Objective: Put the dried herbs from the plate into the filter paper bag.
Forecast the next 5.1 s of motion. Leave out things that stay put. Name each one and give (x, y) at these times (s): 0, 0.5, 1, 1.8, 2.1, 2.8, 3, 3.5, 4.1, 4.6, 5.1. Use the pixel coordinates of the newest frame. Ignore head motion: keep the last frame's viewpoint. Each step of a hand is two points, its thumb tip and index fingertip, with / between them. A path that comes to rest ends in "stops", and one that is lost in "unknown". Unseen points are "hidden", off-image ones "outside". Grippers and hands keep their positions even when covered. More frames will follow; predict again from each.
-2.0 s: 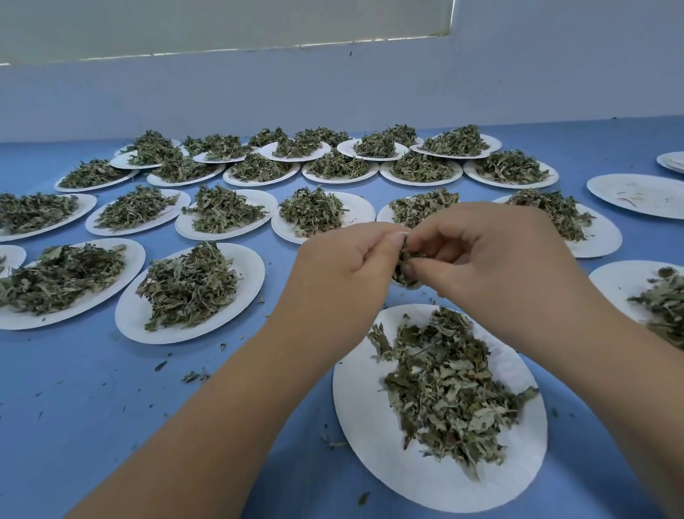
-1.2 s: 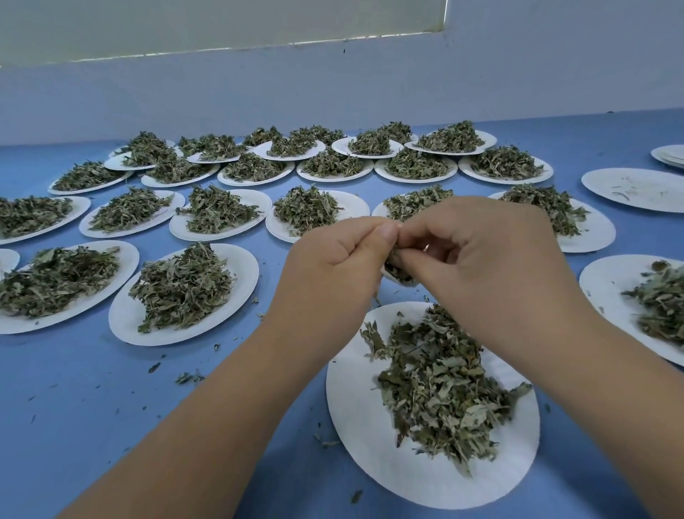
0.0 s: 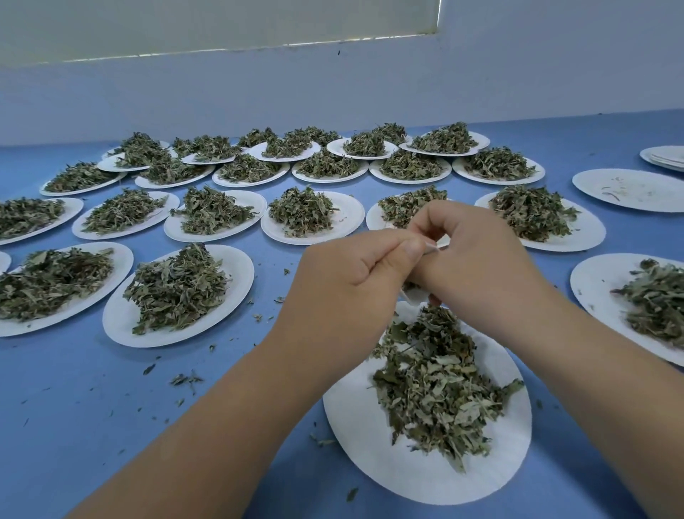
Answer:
white filter paper bag: (415, 282) (410, 281) (408, 293) (411, 296) (395, 248) (420, 274) (411, 279) (375, 233) (398, 264) (372, 238) (392, 268)
clump of dried herbs: hidden hidden hidden hidden (389, 250) (377, 242) (373, 240) (365, 235) (386, 265) (363, 240) (381, 268)
clump of dried herbs: (430, 330) (430, 330) (430, 330) (430, 330) (430, 330) (430, 330) (430, 330) (430, 330) (435, 331) (436, 339) (448, 317)
left hand: (413, 240)/(445, 246) (408, 234)/(443, 246) (412, 241)/(444, 247) (422, 243)/(456, 240) (383, 217)/(402, 207) (405, 255)/(431, 248) (398, 245)/(426, 243) (345, 213)/(363, 211) (371, 239)/(394, 242) (349, 217)/(359, 213) (368, 244)/(381, 246)
right hand: (398, 256)/(404, 252) (394, 262)/(396, 249) (393, 272)/(393, 262) (388, 257)/(401, 256) (399, 247)/(393, 232) (390, 267)/(406, 259) (382, 258)/(391, 255) (432, 315)/(417, 285) (424, 354)/(392, 312) (417, 349)/(405, 341) (435, 324)/(429, 318)

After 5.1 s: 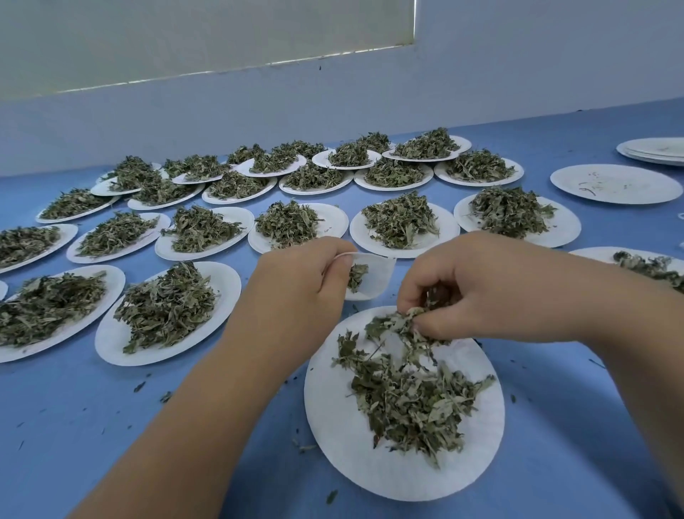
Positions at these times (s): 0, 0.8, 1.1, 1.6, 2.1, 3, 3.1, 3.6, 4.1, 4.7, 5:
white filter paper bag: (368, 275) (374, 283) (375, 282) (372, 277) (377, 275) (389, 279) (380, 272) (392, 277) (391, 273) (391, 273) (407, 273)
clump of dried herbs: (421, 319) (411, 294) (407, 291) (383, 286) (385, 287) (390, 294) (381, 281) hidden hidden hidden hidden
left hand: (343, 253)/(357, 254) (378, 271)/(383, 275) (381, 271)/(388, 279) (367, 263)/(376, 278) (371, 259)/(380, 273) (376, 257)/(392, 267) (367, 246)/(378, 259) (392, 263)/(408, 272) (381, 249)/(394, 261) (381, 244)/(399, 254) (408, 263)/(418, 279)
right hand: (407, 327)/(401, 322) (399, 289)/(399, 296) (378, 284)/(374, 281) (365, 312)/(378, 268) (379, 287)/(379, 266) (366, 268)/(374, 261) (371, 251)/(370, 252) (372, 281)/(370, 279) (365, 291)/(363, 266) (364, 264)/(359, 263) (385, 288)/(394, 283)

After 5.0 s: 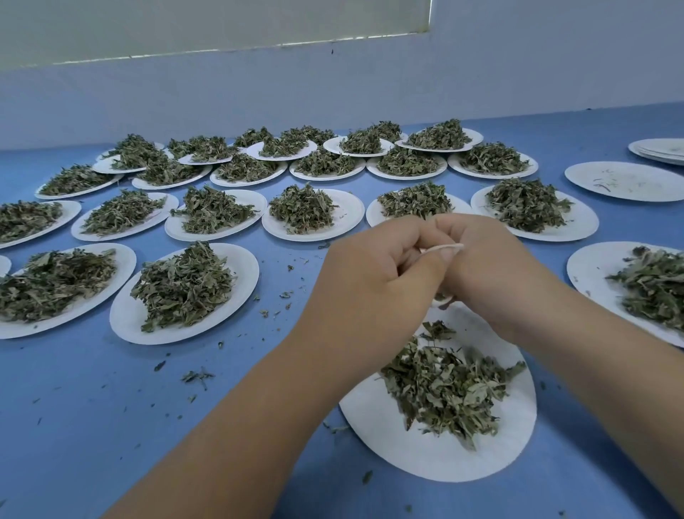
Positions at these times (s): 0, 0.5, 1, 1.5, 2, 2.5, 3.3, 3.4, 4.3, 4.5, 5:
white filter paper bag: (442, 257) (386, 256) (370, 238) (365, 237) (393, 248) (409, 258) (423, 266) (419, 264) (405, 251) (414, 260) (393, 242)
clump of dried herbs: hidden (378, 258) (367, 238) (360, 235) (382, 254) hidden hidden hidden hidden hidden hidden
clump of dried herbs: (463, 405) (463, 405) (448, 385) (449, 350) (445, 264) (410, 269) (427, 283) (421, 278) (406, 264) (413, 274) (392, 244)
left hand: (448, 246)/(458, 262) (371, 212)/(382, 222) (351, 199)/(368, 209) (343, 203)/(355, 211) (372, 220)/(382, 229) (396, 234)/(404, 244) (407, 239)/(422, 250) (400, 234)/(412, 245) (391, 224)/(403, 235) (405, 234)/(417, 245) (375, 209)/(388, 220)
right hand: (413, 272)/(427, 266) (401, 298)/(402, 273) (427, 428)/(393, 366) (430, 359)/(410, 338) (443, 276)/(426, 253) (407, 278)/(409, 238) (418, 247)/(438, 239) (423, 238)/(442, 230) (427, 269)/(428, 262) (405, 270)/(404, 265) (414, 342)/(409, 316)

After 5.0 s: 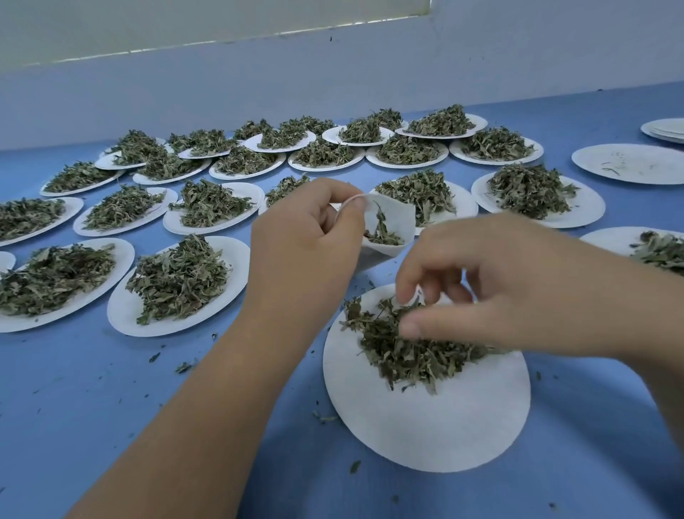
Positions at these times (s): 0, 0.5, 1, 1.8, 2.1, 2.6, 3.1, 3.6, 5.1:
white filter paper bag: (383, 230) (387, 232) (390, 234) (392, 234) (399, 239) (403, 251) (409, 253) (405, 256) (404, 245)
clump of dried herbs: (383, 232) (386, 234) (388, 237) (390, 241) (399, 251) hidden hidden hidden hidden
clump of dried herbs: (411, 348) (407, 354) (397, 362) (448, 235) (443, 223) (416, 253) (424, 251) (418, 267) (409, 258)
left hand: (363, 196)/(377, 208) (366, 197)/(383, 207) (365, 202)/(381, 212) (370, 205)/(384, 219) (384, 212)/(396, 223) (392, 223)/(407, 233) (405, 231)/(420, 236) (398, 236)/(419, 242) (396, 224)/(415, 230)
right hand: (399, 331)/(396, 305) (368, 385)/(349, 347) (372, 360)/(365, 365) (464, 220)/(430, 215) (444, 202)/(424, 197) (404, 249)/(400, 237) (400, 258)/(415, 242) (402, 260)/(412, 249) (397, 254)/(402, 252)

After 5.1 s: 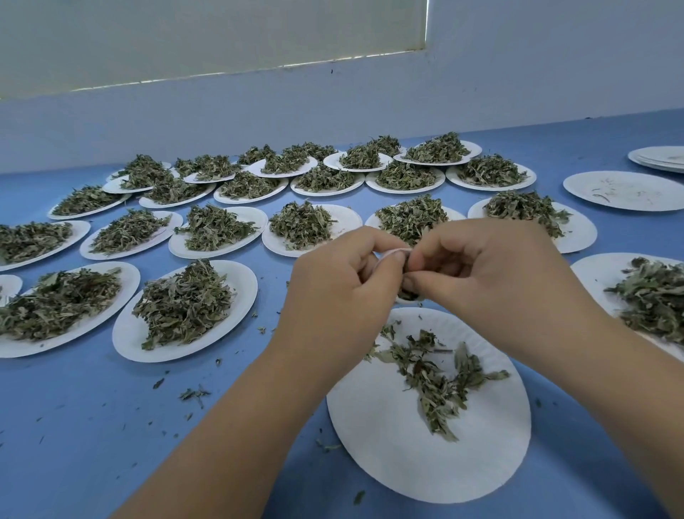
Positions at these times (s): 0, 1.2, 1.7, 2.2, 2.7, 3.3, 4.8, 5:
white filter paper bag: (404, 274) (415, 269) (421, 286) (423, 285) (413, 286) (431, 300) (386, 256) (389, 257)
clump of dried herbs: (409, 287) (412, 270) hidden hidden hidden hidden (381, 252) (383, 254)
left hand: (397, 254)/(415, 260) (396, 250)/(414, 253) (416, 264)/(444, 268) (414, 260)/(440, 263) (404, 253)/(428, 260) (422, 271)/(447, 274) (359, 216)/(382, 217) (358, 220)/(380, 221)
right hand: (398, 282)/(403, 281) (400, 269)/(418, 247) (397, 279)/(407, 277) (394, 267)/(411, 271) (393, 270)/(397, 268) (407, 277)/(415, 287) (467, 399)/(440, 370) (462, 376)/(445, 379)

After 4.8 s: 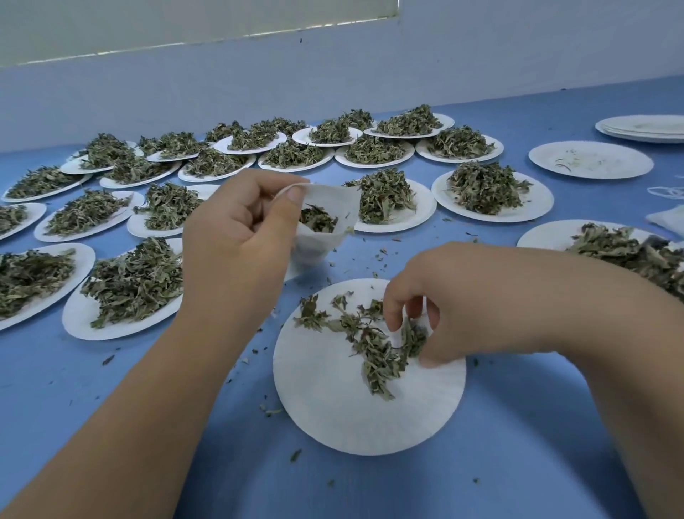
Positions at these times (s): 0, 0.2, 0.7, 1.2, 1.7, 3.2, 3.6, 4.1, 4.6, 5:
white filter paper bag: (323, 223) (326, 224) (328, 225) (331, 226) (334, 228) (347, 247) (344, 246) (346, 246) (343, 234) (372, 251)
clump of dried herbs: (381, 353) (381, 353) (381, 353) (367, 352) (364, 356) (370, 236) (370, 249) (359, 249) (348, 242) hidden
left hand: (294, 182)/(315, 182) (294, 186)/(315, 187) (298, 187)/(316, 189) (304, 190)/(321, 191) (305, 194)/(326, 190) (338, 220)/(359, 221) (340, 221)/(363, 223) (336, 222)/(359, 222) (325, 210)/(346, 213) (349, 227)/(380, 221)
right hand: (406, 361)/(382, 335) (404, 340)/(387, 343) (405, 325)/(391, 325) (362, 400)/(328, 315) (347, 385)/(329, 359) (354, 247)/(365, 262) (339, 263)/(345, 246) (351, 252)/(345, 247) (358, 204)/(366, 207) (341, 251)/(348, 245)

